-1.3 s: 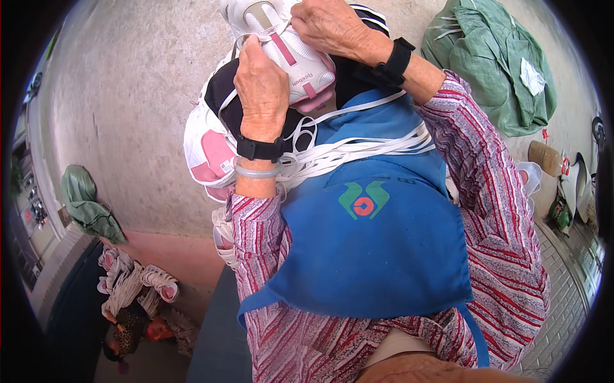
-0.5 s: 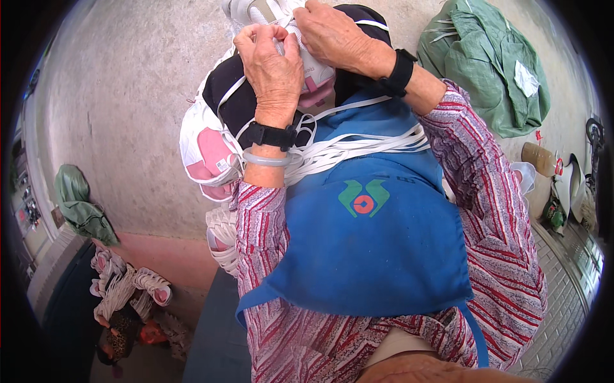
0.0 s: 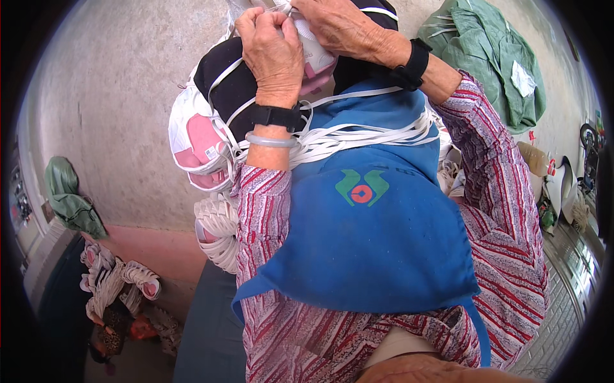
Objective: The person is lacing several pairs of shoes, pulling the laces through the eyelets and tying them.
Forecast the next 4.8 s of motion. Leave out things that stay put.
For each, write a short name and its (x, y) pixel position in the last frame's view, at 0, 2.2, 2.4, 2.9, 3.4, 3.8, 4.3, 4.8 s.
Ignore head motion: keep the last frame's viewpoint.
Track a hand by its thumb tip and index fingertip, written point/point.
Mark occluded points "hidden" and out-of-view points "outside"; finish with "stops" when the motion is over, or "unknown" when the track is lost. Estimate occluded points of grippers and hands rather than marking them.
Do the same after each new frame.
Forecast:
white and pink sneaker upper: (305, 46) (282, 26) (293, 24) (293, 24) (293, 24) (293, 24) (291, 33) (287, 25)
white flat shoelace: (286, 11) (282, 11) (292, 75) (359, 64) (324, 127) (322, 70) (315, 95) (335, 78)
left hand: (294, 21)/(283, 20) (267, 23)/(260, 14) (271, 32)/(273, 40) (425, 162)/(432, 156) (285, 28)/(330, 36) (360, 92)/(370, 107) (352, 133)/(350, 153) (366, 125)/(357, 129)
right hand: (314, 28)/(307, 18) (298, 72)/(313, 74) (319, 164)/(339, 160) (346, 32)/(332, 67) (394, 242)/(393, 218) (318, 50)/(319, 55) (301, 2)/(308, 3) (300, 49)/(300, 66)

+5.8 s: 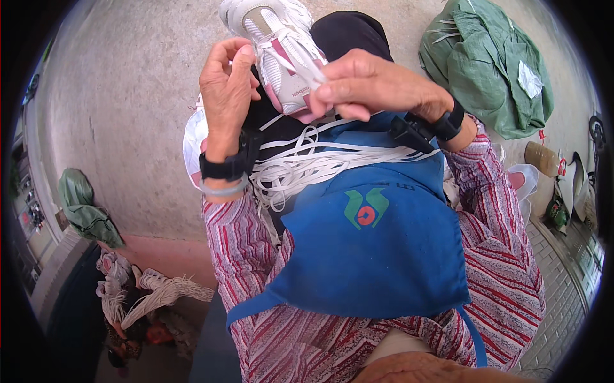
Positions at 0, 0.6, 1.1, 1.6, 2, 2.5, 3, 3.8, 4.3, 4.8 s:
white and pink sneaker upper: (282, 57) (289, 55) (295, 59) stops
white flat shoelace: (299, 59) (308, 68) (281, 45) (282, 37) (280, 38) (287, 40) (283, 39) stops
left hand: (252, 44)/(255, 44) (332, 99)/(348, 110) (134, 214)/(137, 212) (139, 305)/(134, 297) (170, 129)/(168, 113) (276, 53)/(263, 59) (249, 70)/(250, 67) (253, 76)/(255, 75) (247, 65)/(250, 66) (252, 52)/(258, 54)
right hand: (316, 100)/(322, 119) (325, 77)/(319, 90) (379, 19)/(379, 27) (408, 6)/(410, 9) (324, 17)/(316, 11) (314, 39)/(318, 37) (346, 18)/(347, 19) (385, 51)/(382, 45) (356, 80)/(346, 70) (380, 75)/(369, 60)

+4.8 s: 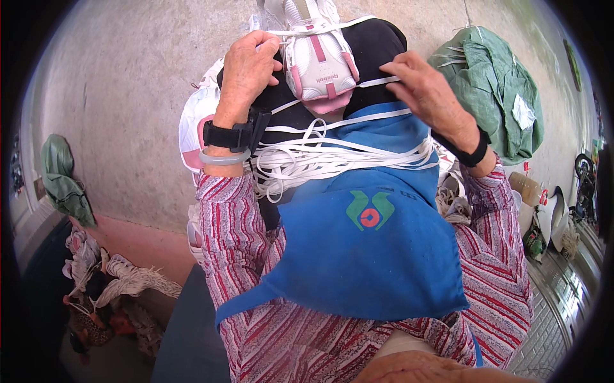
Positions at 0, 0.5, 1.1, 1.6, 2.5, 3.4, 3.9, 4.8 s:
white and pink sneaker upper: (317, 53) (317, 53) (314, 53) (312, 57) (329, 61) (331, 61) (316, 43) (316, 43)
white flat shoelace: (309, 32) (311, 31) (304, 32) (304, 30) (317, 25) (321, 27) (366, 105) (320, 113)
left hand: (276, 38)/(278, 42) (285, 34)/(282, 34) (288, 52)/(276, 37) (283, 49)/(289, 38) (326, 38)/(316, 32) (328, 36)/(313, 37) (334, 120)/(349, 132) (339, 137)/(342, 160)
right hand: (394, 86)/(387, 70) (379, 92)/(377, 88) (340, 33)/(347, 35) (327, 27)/(339, 29) (331, 50)/(339, 45) (332, 47)/(337, 43) (379, 95)/(361, 92) (354, 33)/(350, 28)

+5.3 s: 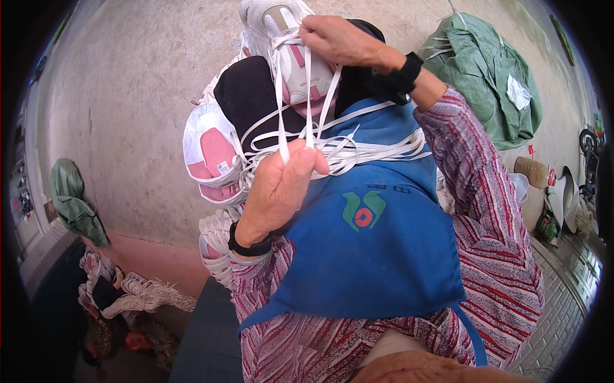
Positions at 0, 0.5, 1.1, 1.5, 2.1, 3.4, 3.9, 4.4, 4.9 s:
white flat shoelace: (305, 120) (332, 114) (307, 67) (307, 61) (309, 75) (293, 82) (247, 71) (249, 76) (297, 49)
left hand: (302, 151)/(318, 178) (376, 173)/(368, 182) (273, 50)/(269, 46) (276, 40)/(271, 38) (273, 53)/(275, 40) (273, 133)/(279, 158) (108, 238)/(119, 248) (103, 275)/(101, 273) (98, 259)/(97, 246)
right hand: (300, 34)/(308, 35) (314, 70)/(313, 95) (308, 92)/(302, 105) (302, 92)/(300, 105) (326, 116)/(324, 130) (334, 76)/(320, 94) (308, 107)/(295, 98) (310, 89)/(308, 82) (510, 6)/outside

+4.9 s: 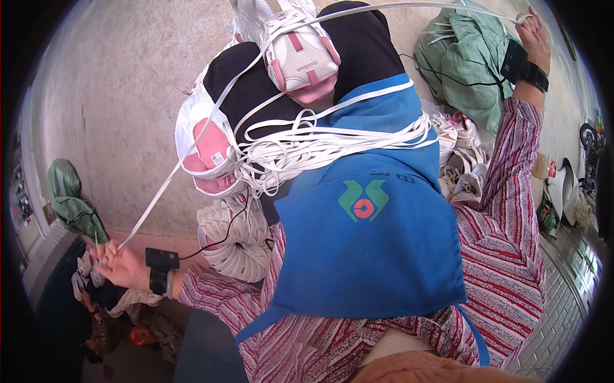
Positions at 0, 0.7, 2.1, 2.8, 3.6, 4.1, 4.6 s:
left hand: (95, 259)/(93, 247) (256, 49)/(256, 58) (250, 52)/(250, 54) (256, 40)/(259, 44) (265, 41)/(267, 43) (260, 50)/(252, 46) (260, 59)/(253, 45)
right hand: outside (328, 34)/(319, 25) (350, 65)/(352, 53) (348, 59)/(344, 42) (347, 44)/(345, 42) (332, 30)/(336, 26) (316, 27)/(325, 27)

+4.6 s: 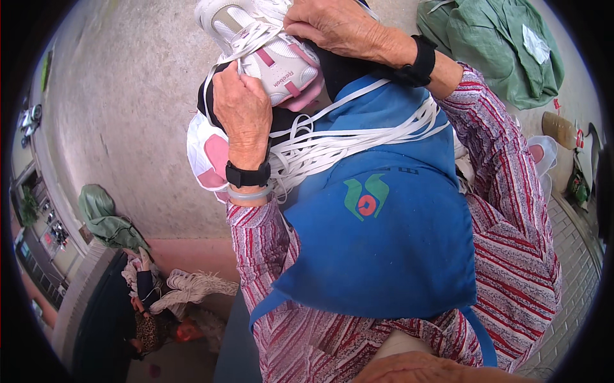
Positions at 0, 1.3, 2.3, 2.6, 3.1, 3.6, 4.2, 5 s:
white and pink sneaker upper: (271, 56) (278, 57) (247, 68) (247, 68) (247, 68) (247, 68) (247, 68) (270, 59)
white flat shoelace: (255, 38) (259, 35) (242, 58) (236, 62) (239, 68) (330, 159) (332, 101) (285, 75)
left hand: (245, 73)/(235, 61) (258, 59)/(264, 51) (252, 81)/(242, 76) (255, 78)/(245, 74) (258, 82)/(242, 80) (318, 68)/(351, 71) (306, 102)/(335, 115) (290, 97)/(297, 95)
right hand: (289, 29)/(301, 25) (295, 44)/(298, 39) (261, 72)/(259, 67) (249, 78)/(245, 73) (249, 70)/(252, 68) (529, 292)/(520, 293) (331, 156)/(338, 162) (273, 44)/(279, 35)

